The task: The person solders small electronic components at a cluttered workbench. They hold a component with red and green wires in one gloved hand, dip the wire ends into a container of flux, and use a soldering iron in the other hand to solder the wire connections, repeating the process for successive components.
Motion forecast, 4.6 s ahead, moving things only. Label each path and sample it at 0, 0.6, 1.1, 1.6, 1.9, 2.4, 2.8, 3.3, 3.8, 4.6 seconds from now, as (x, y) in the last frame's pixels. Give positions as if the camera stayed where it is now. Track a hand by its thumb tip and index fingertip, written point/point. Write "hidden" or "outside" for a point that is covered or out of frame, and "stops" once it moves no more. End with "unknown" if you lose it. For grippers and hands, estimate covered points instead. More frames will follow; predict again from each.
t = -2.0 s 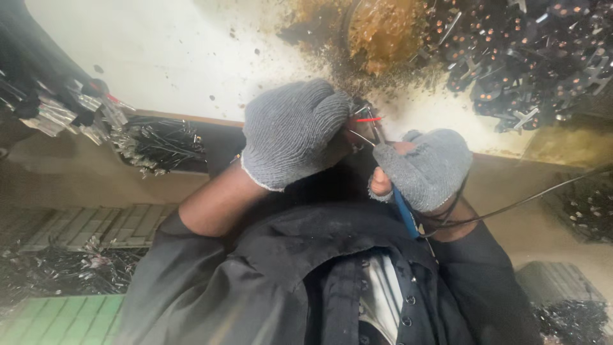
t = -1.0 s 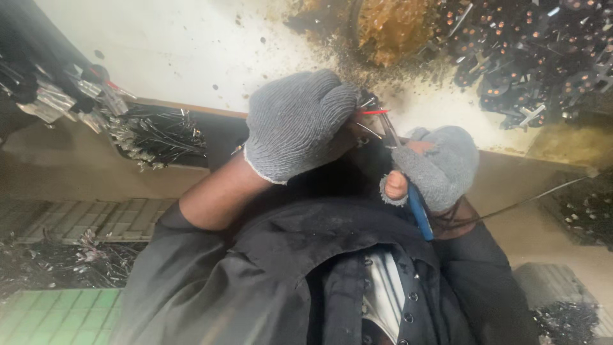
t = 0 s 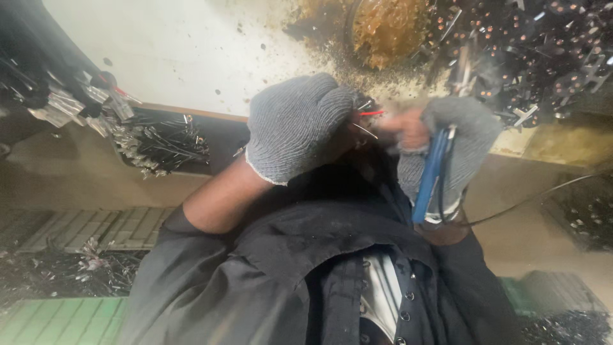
blue-handled soldering iron: (444, 139) (448, 155) (440, 162) (461, 153) (463, 149) (461, 144) (460, 145) (469, 156) (427, 136) (442, 118)
cable with red and green wires: (367, 113) (364, 112) (360, 112) (362, 109) (363, 110) (366, 110) (365, 107) (363, 108) (355, 132) (368, 127)
small round black component: (363, 102) (360, 100) (358, 101) (358, 101) (358, 101) (358, 101) (358, 100) (357, 99) (357, 100) (361, 87)
left hand: (352, 127)/(344, 109) (351, 127)/(340, 109) (347, 132)/(336, 110) (340, 123)/(339, 107) (342, 124)/(342, 106) (345, 129)/(343, 106) (343, 121)/(343, 103) (344, 123)/(341, 104) (345, 139)/(338, 128) (356, 139)/(351, 123)
right hand: (406, 102)/(410, 107) (416, 155)/(416, 130) (413, 151)/(409, 138) (434, 144)/(431, 123) (427, 132)/(422, 118) (429, 129)/(421, 116) (427, 130)/(420, 119) (442, 136)/(435, 116) (379, 139)/(390, 128) (375, 132)/(380, 125)

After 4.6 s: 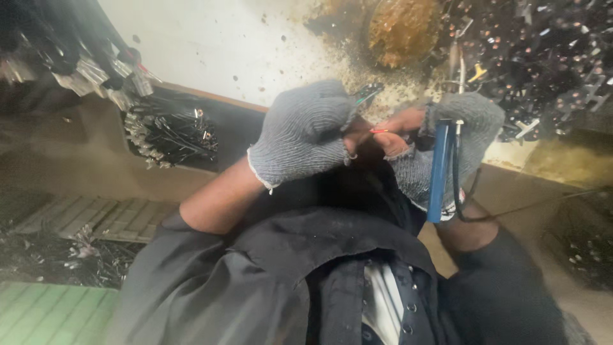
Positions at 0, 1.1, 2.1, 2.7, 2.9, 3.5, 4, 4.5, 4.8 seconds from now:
blue-handled soldering iron: (446, 129) (441, 140) (407, 150) (417, 144) (417, 142) (395, 188) (382, 186) (382, 186) (392, 189)
cable with red and green wires: (374, 131) (339, 48) (354, 128) (360, 121) stops
small round black component: (370, 91) outside (359, 112) (362, 113) stops
left hand: (361, 141)/(357, 125) (363, 54)/(340, 46) (343, 153)/(335, 139) (347, 134)/(340, 129) (352, 133)/(340, 124) (360, 127)/(344, 121) (354, 138)/(349, 120) stops
right hand: (380, 138)/(385, 131) (391, 114)/(395, 108) (364, 136)/(373, 127) (369, 136)/(378, 114) (369, 134)/(379, 117) (372, 182)/(380, 167) (372, 175)/(371, 185) (370, 181)/(370, 184) (379, 176)/(381, 177)

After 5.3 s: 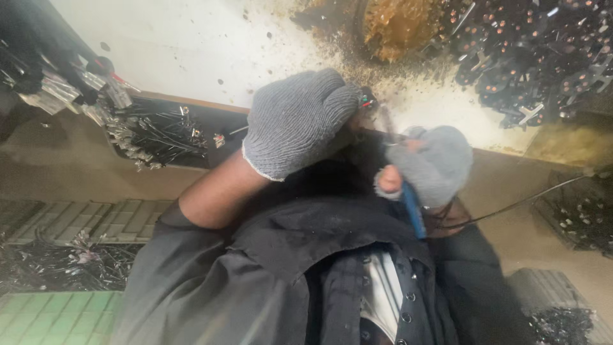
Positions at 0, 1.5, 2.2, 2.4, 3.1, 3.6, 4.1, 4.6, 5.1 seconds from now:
blue-handled soldering iron: (402, 172) (584, 103) (488, 160) (447, 140) (446, 149) (465, 145) (389, 172) (384, 169) (379, 167)
small round black component: hidden hidden hidden (412, 93) (412, 93) (363, 97) stops
left hand: (357, 118)/(350, 103) (379, 2)/outside (359, 144)/(377, 103) (368, 142)/(388, 107) (359, 124)/(361, 112) (336, 117)/(348, 109) (355, 107)/(364, 95) (367, 102)/(370, 89) (356, 86)/(347, 86)
right hand: (387, 148)/(388, 149) (494, 52)/(541, 48) (416, 120)/(432, 113) (377, 138)/(386, 127) (380, 151)/(385, 140) (387, 119)/(406, 103) (365, 167)/(381, 167) (366, 163)/(361, 157) (363, 168)/(366, 155)

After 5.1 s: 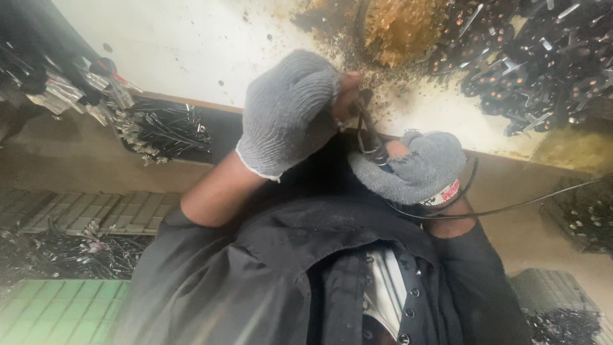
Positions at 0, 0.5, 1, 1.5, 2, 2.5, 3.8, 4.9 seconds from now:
blue-handled soldering iron: (382, 167) (380, 164) (418, 176) (438, 170) (443, 121) (424, 114) (464, 147) (459, 135)
cable with red and green wires: (121, 80) (121, 80) (121, 80) (121, 80) (121, 80) (154, 64) (359, 137) (354, 135)
small round black component: (364, 96) (367, 95) (370, 97) (367, 98) hidden hidden (376, 107) (376, 107)
left hand: (358, 85)/(349, 85) (368, 99)/(363, 100) (349, 119)/(368, 105) (360, 114)/(382, 109) (356, 126)/(363, 110) outside (350, 155)/(364, 122) (361, 139)/(367, 125)
right hand: (365, 167)/(369, 154) (372, 166)/(363, 161) (392, 172)/(404, 156) (412, 168)/(410, 146) (391, 110)/(406, 114) (366, 114)/(389, 119) (393, 135)/(400, 126) (381, 131)/(392, 124)

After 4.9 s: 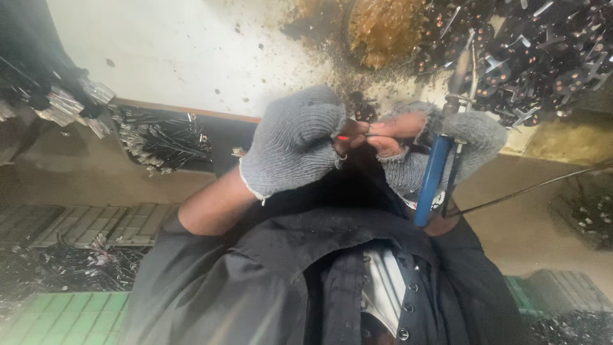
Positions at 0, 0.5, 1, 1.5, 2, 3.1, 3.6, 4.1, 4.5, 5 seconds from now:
blue-handled soldering iron: (446, 134) (457, 152) (416, 128) (409, 132) (417, 166) (394, 177) (404, 175) (406, 180) (398, 176) (433, 173)
cable with red and green wires: (346, 138) (311, 136) (328, 42) (321, 54) (345, 128) (353, 131) (358, 124) stops
left hand: (351, 141)/(356, 127) (340, 130)/(330, 131) (358, 40)/(340, 40) (356, 45)/(335, 64) (340, 133)/(339, 118) (344, 138)/(351, 114) (349, 130)/(351, 113) (345, 131)/(356, 109) (350, 139)/(352, 118) (346, 125)/(357, 103)
right hand: (372, 133)/(382, 126) (387, 125)/(399, 123) (407, 117)/(399, 112) (373, 119)/(379, 108) (378, 166)/(402, 137) (374, 176)/(382, 167) (381, 171)/(388, 156) (378, 171)/(384, 157) (378, 174)/(384, 157) (397, 177)/(414, 156)

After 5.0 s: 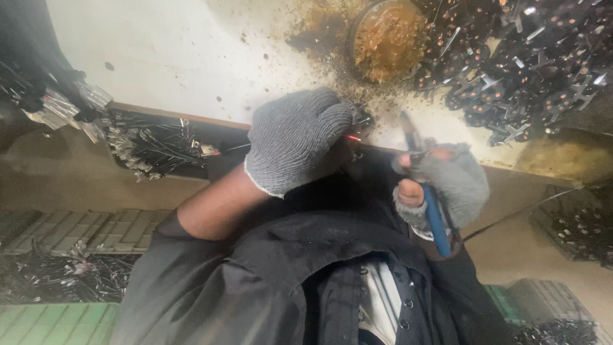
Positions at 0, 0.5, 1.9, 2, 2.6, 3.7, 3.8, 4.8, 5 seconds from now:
blue-handled soldering iron: (426, 184) (424, 141) (437, 160) (436, 161) (454, 157) (452, 147) (445, 162) (420, 149) (413, 148)
cable with red and green wires: (353, 137) (355, 138) (364, 159) (365, 159) (325, 43) (327, 100) (323, 160) (354, 124) (358, 127)
small round black component: (361, 117) (361, 119) (364, 100) (356, 102) outside (336, 20) (350, 113) (358, 117) (357, 117)
left hand: (342, 135)/(354, 115) (352, 140)/(351, 120) (346, 164)/(350, 157) (353, 162)/(351, 153) (347, 50)/(321, 47) (344, 100)/(319, 112) (332, 171)/(314, 160) (342, 142)/(336, 130) (347, 139)/(342, 128)
right hand: (391, 187)/(407, 168) (374, 139)/(380, 130) (370, 165)/(380, 156) (371, 163)/(382, 155) (389, 135)/(404, 128) (388, 134)/(397, 130) (374, 146)/(393, 129) (365, 140)/(378, 119) (367, 141)/(373, 118)

